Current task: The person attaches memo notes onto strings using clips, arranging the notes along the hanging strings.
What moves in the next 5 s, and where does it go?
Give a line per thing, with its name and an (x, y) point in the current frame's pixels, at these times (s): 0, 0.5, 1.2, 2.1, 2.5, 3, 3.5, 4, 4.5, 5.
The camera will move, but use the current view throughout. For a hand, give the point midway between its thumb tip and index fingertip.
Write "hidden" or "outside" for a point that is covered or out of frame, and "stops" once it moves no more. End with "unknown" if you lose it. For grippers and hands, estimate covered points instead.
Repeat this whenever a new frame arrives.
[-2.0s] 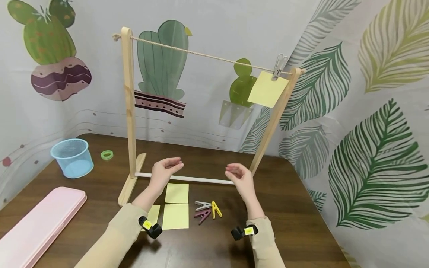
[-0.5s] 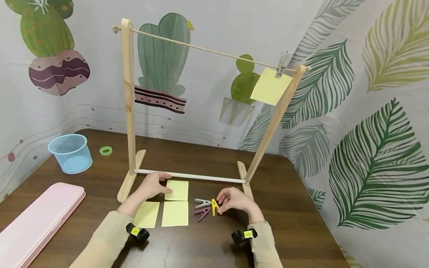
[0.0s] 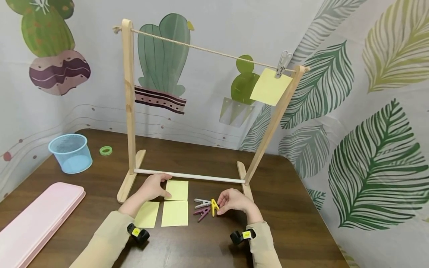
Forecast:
yellow clothespin: (214, 207) (216, 205) (218, 203) (218, 203) (219, 203) (220, 199) (220, 195) (221, 192) (221, 190) (223, 189)
right hand: (219, 210) (222, 206) (224, 200) (223, 208) (224, 207) (224, 202) (224, 198) (224, 192) (226, 191) (227, 189)

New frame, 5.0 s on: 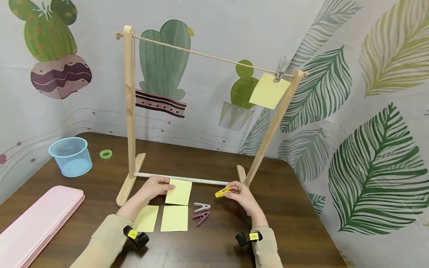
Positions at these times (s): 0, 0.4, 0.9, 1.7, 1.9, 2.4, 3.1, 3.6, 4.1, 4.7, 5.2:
yellow memo note: (179, 192) (181, 192) (185, 183) (202, 146) (212, 134) (227, 99) (235, 84) (236, 85) stops
yellow clothespin: (223, 192) (223, 192) (227, 186) (240, 148) (247, 128) (260, 74) (256, 59) (252, 62) (249, 66) stops
left hand: (173, 185) (175, 186) (179, 177) (197, 140) (207, 127) (221, 91) (230, 74) (231, 75) (232, 74) (233, 75) (225, 82)
right hand: (226, 192) (226, 190) (228, 182) (244, 145) (250, 125) (265, 68) (261, 47) (254, 49) (251, 55) (250, 55) (251, 50)

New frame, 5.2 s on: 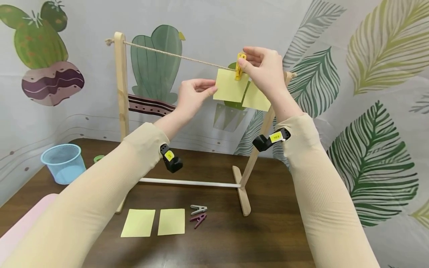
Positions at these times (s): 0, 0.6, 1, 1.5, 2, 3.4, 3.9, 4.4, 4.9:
left hand: (217, 84) (193, 97) (183, 112) (171, 135) (159, 157) (157, 178) (155, 200) (144, 216) (143, 216)
right hand: (241, 53) (251, 58) (242, 90) (232, 126) (221, 158) (204, 186) (199, 191) (193, 199) (192, 210)

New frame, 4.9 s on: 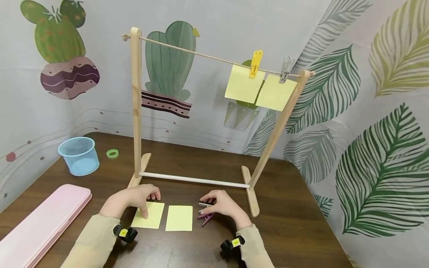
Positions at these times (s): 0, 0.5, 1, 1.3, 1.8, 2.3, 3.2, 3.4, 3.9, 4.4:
yellow memo note: (148, 215) (150, 210) stops
left hand: (153, 211) (153, 208) (155, 204) (156, 204) (156, 206) (155, 207) (159, 200) stops

